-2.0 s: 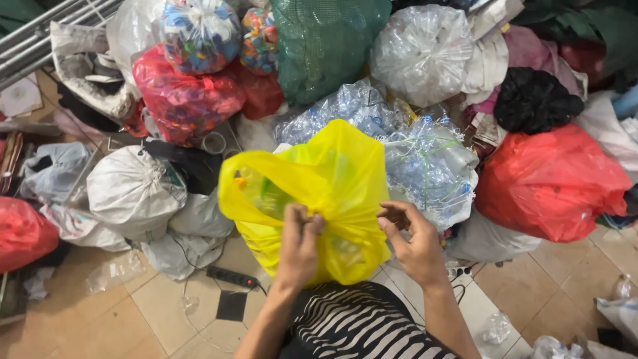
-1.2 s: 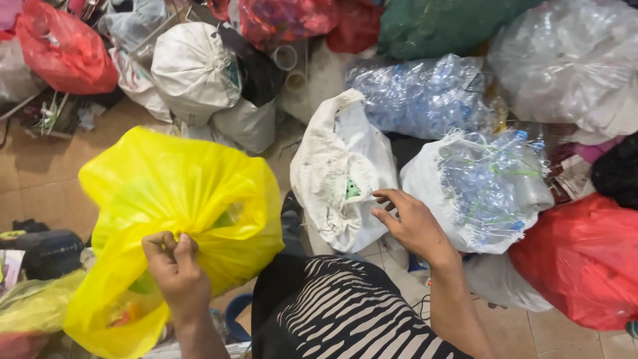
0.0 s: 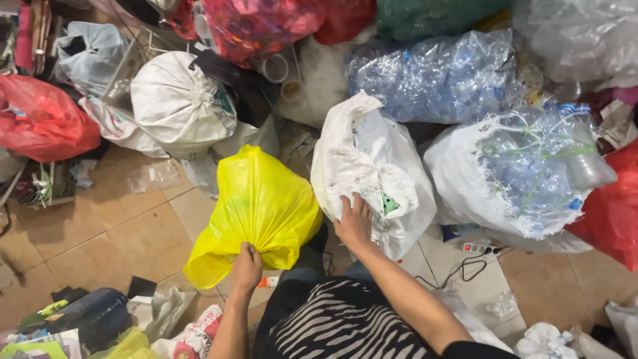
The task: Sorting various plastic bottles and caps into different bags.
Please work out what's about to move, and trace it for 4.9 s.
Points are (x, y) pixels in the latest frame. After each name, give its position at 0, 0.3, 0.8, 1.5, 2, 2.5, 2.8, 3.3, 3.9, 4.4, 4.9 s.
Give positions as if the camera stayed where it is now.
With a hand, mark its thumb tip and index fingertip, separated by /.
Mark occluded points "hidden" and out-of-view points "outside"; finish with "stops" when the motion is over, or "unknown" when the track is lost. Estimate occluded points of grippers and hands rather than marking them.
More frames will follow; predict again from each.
yellow plastic bag: (255, 214) (242, 227) (226, 266) (228, 268) (259, 205) (293, 192) (304, 182) (322, 165) (306, 171) (312, 170) (439, 145)
white woven sack with green item inside: (371, 175) (372, 169) (373, 162) (369, 166) (369, 166) (416, 176) (457, 184) (445, 216) stops
left hand: (255, 250)/(251, 249) (235, 261)/(232, 261) (224, 290)/(221, 291) (231, 285)/(228, 287) (264, 236)/(262, 238) (310, 209)/(307, 207) (304, 204)/(302, 203) (298, 181)/(293, 183) (283, 182)/(278, 184) (301, 170)/(291, 172) (459, 208)/(446, 204)
right hand: (335, 221)/(343, 195) (353, 216)/(362, 185) (361, 176)/(386, 152) (404, 169)/(411, 163) (412, 171)/(423, 167) (424, 183)/(432, 180) (432, 196)/(434, 190) (441, 237)/(453, 241) (369, 269)/(381, 265) (384, 267)/(392, 259) (501, 202)/(528, 170)

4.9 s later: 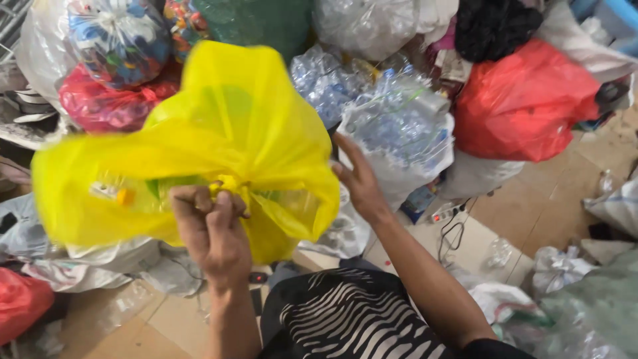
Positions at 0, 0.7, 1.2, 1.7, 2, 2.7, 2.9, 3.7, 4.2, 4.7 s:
yellow plastic bag: (224, 160) (300, 184) (270, 156) (272, 145) (270, 141) (281, 126) (280, 123) (268, 131) (275, 129) (303, 116)
left hand: (223, 198)/(203, 201) (313, 156)/(303, 159) (270, 102)/(266, 100) (206, 130)/(202, 119) (208, 181)/(189, 172) (241, 158)/(241, 152) (241, 151)/(240, 144) (240, 178)/(237, 172) (262, 203)/(269, 205) (332, 210)/(337, 211)
right hand: (335, 167)/(339, 133) (366, 220)/(374, 187) (311, 218)/(335, 180) (320, 220)/(343, 194) (317, 231)/(336, 205) (327, 203)/(341, 190) (324, 198)/(339, 186) (299, 225)/(313, 195) (324, 242)/(336, 217) (380, 232)/(384, 206)

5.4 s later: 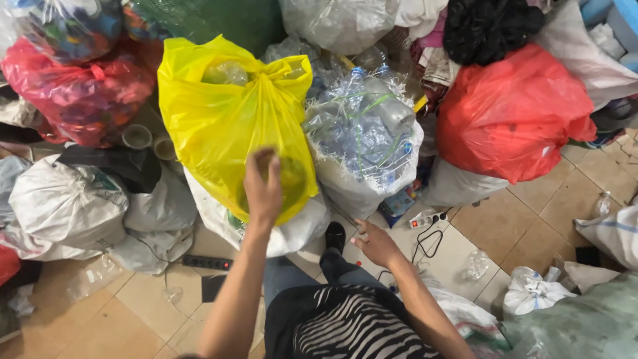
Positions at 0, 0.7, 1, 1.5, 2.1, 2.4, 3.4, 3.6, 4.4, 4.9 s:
yellow plastic bag: (237, 125) (237, 125) (243, 150) (251, 145) (187, 146) (102, 183) (28, 258) (14, 274) (171, 162) (198, 152)
white woven sack with green item inside: (269, 227) (269, 227) (269, 227) (269, 227) (269, 227) (269, 227) (263, 185) (258, 192) (279, 224) (279, 224)
left hand: (275, 160)/(268, 151) (184, 92)/(188, 89) (273, 82)/(264, 76) (277, 85)/(273, 82) (165, 108)/(159, 123) (42, 215)/(27, 247) unknown
right hand: (353, 241)/(357, 218) (297, 217)/(304, 197) (295, 214)/(305, 196) (327, 227)/(339, 213) (313, 206)/(322, 188) (282, 215)/(288, 196) (273, 246)/(275, 235) (285, 236)/(288, 227) (319, 243)/(323, 235) (251, 197)/(271, 174)

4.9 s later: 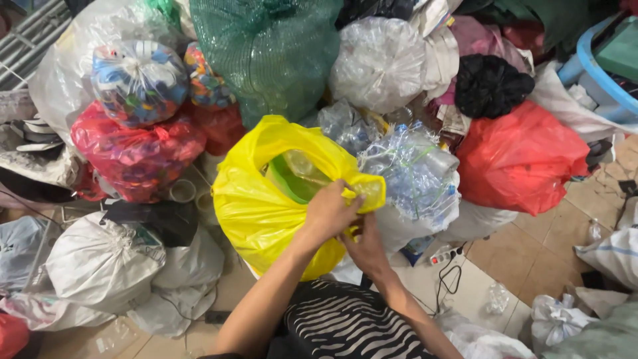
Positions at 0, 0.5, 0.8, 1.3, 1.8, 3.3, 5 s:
yellow plastic bag: (284, 194) (299, 183) (299, 179) (315, 183) (315, 178) (305, 201) hidden
white woven sack with green item inside: (344, 271) (344, 271) (344, 271) (344, 271) (344, 271) (344, 271) (276, 243)
green mesh bag: (265, 52) (265, 52) (265, 52) (265, 52) (273, 57) (223, 319) (240, 326)
left hand: (362, 195)/(345, 188) (379, 186)/(366, 172) (371, 186)/(347, 166) (319, 92)/(313, 64) (280, 58)/(269, 59) (204, 323)/(201, 333) (278, 285)/(275, 286)
right hand: (338, 232)/(354, 209) (348, 201)/(359, 172) (349, 198)/(357, 180) (365, 205)/(360, 194) (362, 200)/(359, 190) (368, 197)/(363, 192) unknown

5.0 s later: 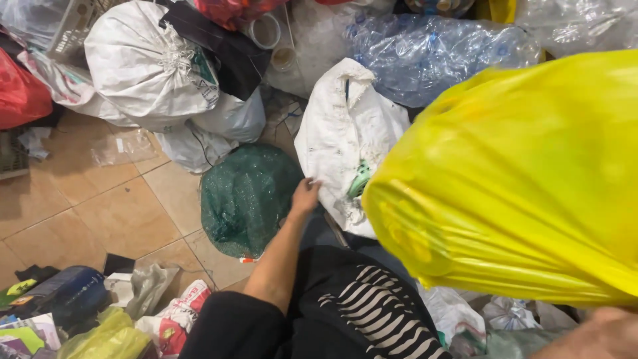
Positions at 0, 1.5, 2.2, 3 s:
yellow plastic bag: hidden (496, 252) (425, 265) (431, 218)
white woven sack with green item inside: (349, 145) (365, 138) (422, 156) (451, 154)
left hand: (320, 181)/(311, 178) (356, 179)/(345, 167) (365, 208)/(354, 194) (383, 213)/(371, 204)

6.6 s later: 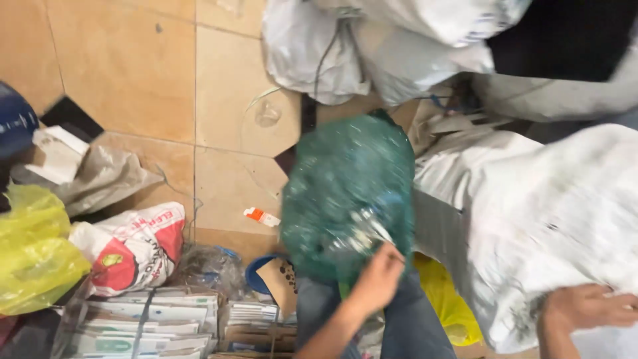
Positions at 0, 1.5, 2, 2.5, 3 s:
white woven sack with green item inside: hidden (567, 277) (536, 291) (535, 302) (590, 313)
green mesh bag: (349, 194) (363, 232) (407, 295) (473, 244) (608, 192)
left hand: (397, 258)/(394, 258) (337, 274)/(320, 266) (365, 296)/(355, 269) (443, 255)/(433, 238) (576, 213)/(556, 192)

